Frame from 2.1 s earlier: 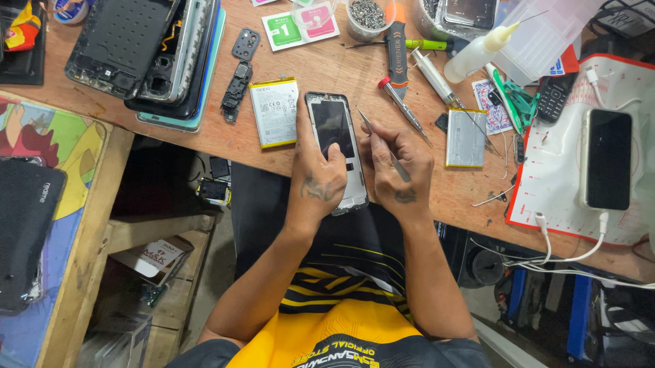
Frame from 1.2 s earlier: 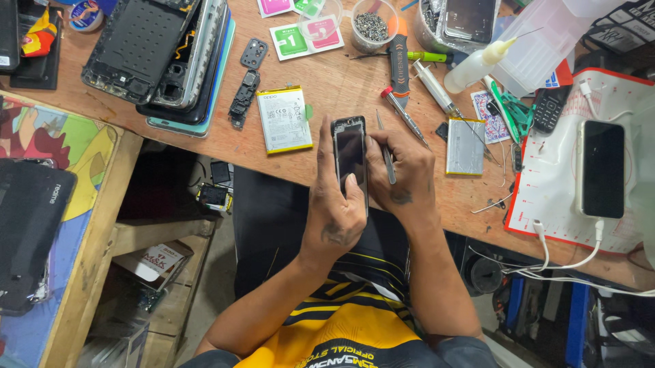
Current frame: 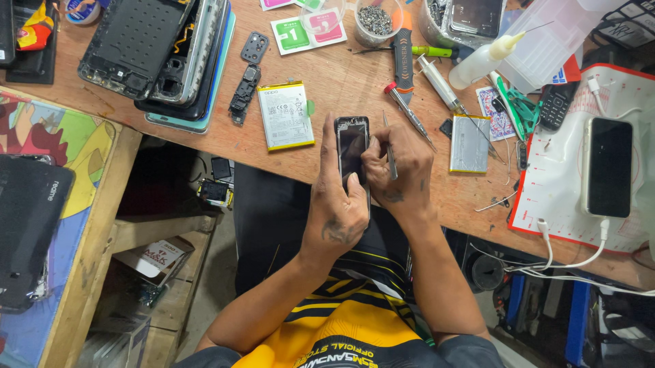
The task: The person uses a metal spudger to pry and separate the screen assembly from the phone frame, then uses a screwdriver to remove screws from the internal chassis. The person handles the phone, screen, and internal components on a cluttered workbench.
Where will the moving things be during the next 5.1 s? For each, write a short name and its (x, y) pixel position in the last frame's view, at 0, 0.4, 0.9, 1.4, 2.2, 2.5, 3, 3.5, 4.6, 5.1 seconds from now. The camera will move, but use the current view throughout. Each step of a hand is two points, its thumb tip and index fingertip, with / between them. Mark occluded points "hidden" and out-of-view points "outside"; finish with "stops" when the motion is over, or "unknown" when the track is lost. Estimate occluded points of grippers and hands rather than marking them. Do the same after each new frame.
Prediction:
phone frame with black pad: (353, 169) (352, 167) (350, 168) (352, 169) (360, 171) (356, 169) (344, 174) (349, 182) (366, 210) (377, 178)
thin metal spudger: (390, 149) (391, 147) (398, 146) (402, 146) (397, 147) (394, 145) (432, 197) (446, 208) (425, 163) (446, 155)
left hand: (350, 181)/(325, 113) (350, 180)/(323, 110) (349, 179)/(320, 112) (349, 180)/(323, 113) (356, 187)/(337, 120) (353, 184)/(331, 116) (341, 169)/(309, 104) (346, 171)/(363, 142) (357, 202)/(350, 137) (412, 225)/(382, 156)
right hand: (374, 141)/(379, 141) (377, 137)/(381, 135) (384, 136)/(385, 141) (384, 129)/(384, 131) (378, 134)/(384, 139) (378, 134)/(387, 137) (418, 180)/(410, 192) (431, 192)/(425, 194) (402, 152)/(401, 153) (432, 136)/(424, 139)

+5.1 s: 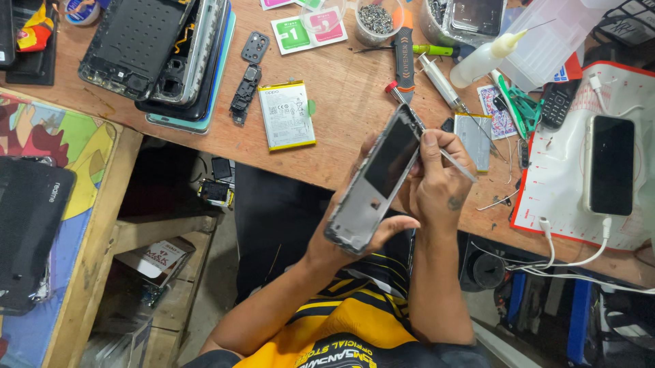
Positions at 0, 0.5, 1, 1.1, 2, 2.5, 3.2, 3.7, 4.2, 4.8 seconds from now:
phone frame with black pad: (376, 179) (317, 157) (328, 172) (333, 176) (336, 176) (330, 169) (318, 160) (322, 165) (326, 174) (328, 167)
thin metal spudger: (445, 154) (441, 182) (406, 165) (402, 163) (397, 158) (394, 156) (427, 167) (416, 159) (419, 159) (436, 163)
left hand: (412, 226)/(379, 156) (347, 160)/(339, 147) (351, 183)/(351, 162) (349, 193)/(354, 169) (349, 191)/(356, 168) (345, 186)/(351, 161) (347, 165)/(331, 146) (348, 171)/(335, 153) (355, 182)/(339, 162) (341, 178)/(342, 150)
right hand: (431, 136)/(423, 138) (434, 153)/(415, 138) (387, 154)/(390, 147) (383, 155)/(388, 150) (380, 151)/(387, 148) (378, 151)/(387, 148) (420, 145)/(411, 165) (397, 149)/(394, 141) (394, 151)/(396, 147) (410, 160)/(409, 152)

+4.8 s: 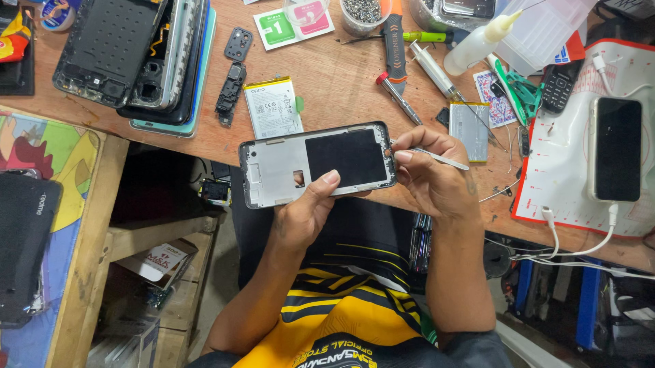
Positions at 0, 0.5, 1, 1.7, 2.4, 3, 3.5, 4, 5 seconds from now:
phone frame with black pad: (317, 165) (312, 168) (324, 186) (319, 177) (309, 166) (313, 180) (336, 191) (324, 186) (309, 177)
thin metal spudger: (430, 155) (421, 158) (401, 159) (401, 153) (423, 163) (405, 154) (391, 152) (398, 148) (412, 158)
left hand: (332, 175)/(331, 146) (335, 174)/(334, 154) (351, 196)/(350, 175) (346, 186)/(346, 168) (336, 174)/(336, 161) (344, 185)/(332, 169) (354, 204)/(357, 186) (350, 195)/(352, 177) (341, 186)/(340, 168)
right hand: (403, 153)/(401, 145) (393, 148)/(388, 143) (380, 152)/(384, 148) (388, 141)/(393, 139) (415, 141)/(409, 162) (382, 140)/(384, 133) (374, 150)/(382, 150) (382, 139)/(387, 138) (395, 147)/(401, 151)

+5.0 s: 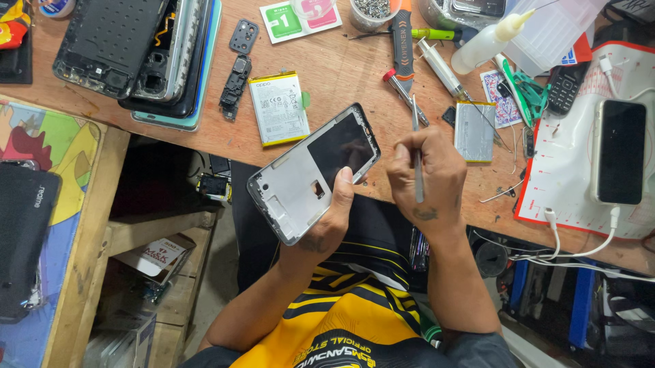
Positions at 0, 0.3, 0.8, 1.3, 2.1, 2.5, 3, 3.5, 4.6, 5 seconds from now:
phone frame with black pad: (313, 173) (317, 177) (326, 179) (306, 167) (316, 168) (313, 167) (341, 156) (336, 159) (333, 148) (338, 141)
thin metal spudger: (418, 155) (409, 146) (405, 143) (432, 139) (403, 150) (424, 157) (431, 164) (417, 159) hidden hidden
left hand: (345, 182)/(344, 164) (344, 188)/(347, 171) (351, 189)/(352, 174) (337, 171)/(329, 154) (344, 179)/(342, 162) (346, 175)/(333, 160) (313, 176)/(270, 141) (381, 145)/(385, 125) (365, 157)/(366, 126) (374, 158)/(372, 127)
right hand: (401, 144)/(406, 148) (378, 143)/(389, 133) (385, 135)/(392, 136) (406, 129)/(418, 130) (379, 136)/(391, 141) (402, 139)/(409, 159) (410, 144)/(407, 151) (394, 145)/(401, 147) unknown

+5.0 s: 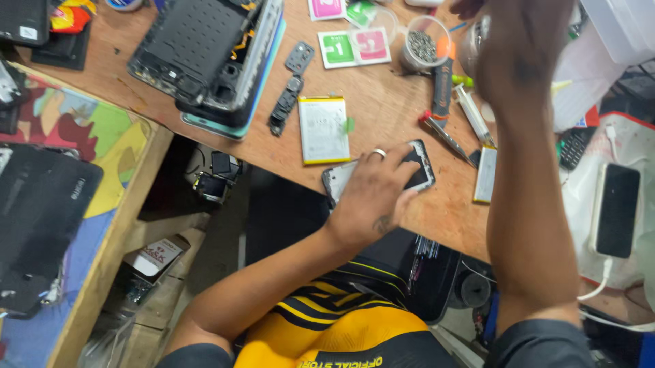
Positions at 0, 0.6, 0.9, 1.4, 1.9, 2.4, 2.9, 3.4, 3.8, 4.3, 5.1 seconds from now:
phone frame with black pad: (379, 176) (384, 197) (383, 201) (378, 198) stops
thin metal spudger: hidden (464, 219) (462, 226) (453, 218) (450, 219) (451, 219) (450, 220) (451, 216) (473, 213) (449, 187) (431, 181)
left hand: (412, 197)/(415, 169) (430, 208)/(433, 173) (424, 197)/(433, 170) (421, 196)/(427, 168) (419, 196)/(426, 167) (421, 196)/(427, 168) (420, 196)/(426, 168) (420, 197)/(426, 168) (421, 197)/(427, 168) (421, 198)/(429, 166) (416, 200)/(424, 163)

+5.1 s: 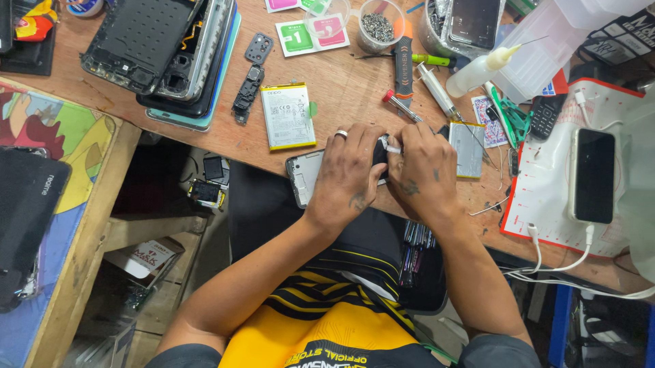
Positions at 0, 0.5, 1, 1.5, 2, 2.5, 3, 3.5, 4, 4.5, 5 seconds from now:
thin metal spudger: (397, 151) (397, 157) (398, 158) (401, 164) (421, 161) (426, 154) (393, 153) (394, 155) (393, 155) (394, 159) (394, 164)
right hand: (391, 142)/(401, 143) (390, 143)/(402, 142) (392, 144)/(404, 144) (392, 147)/(404, 146) (409, 138)/(419, 140) (416, 135)/(422, 144) (392, 152)/(398, 143) stops

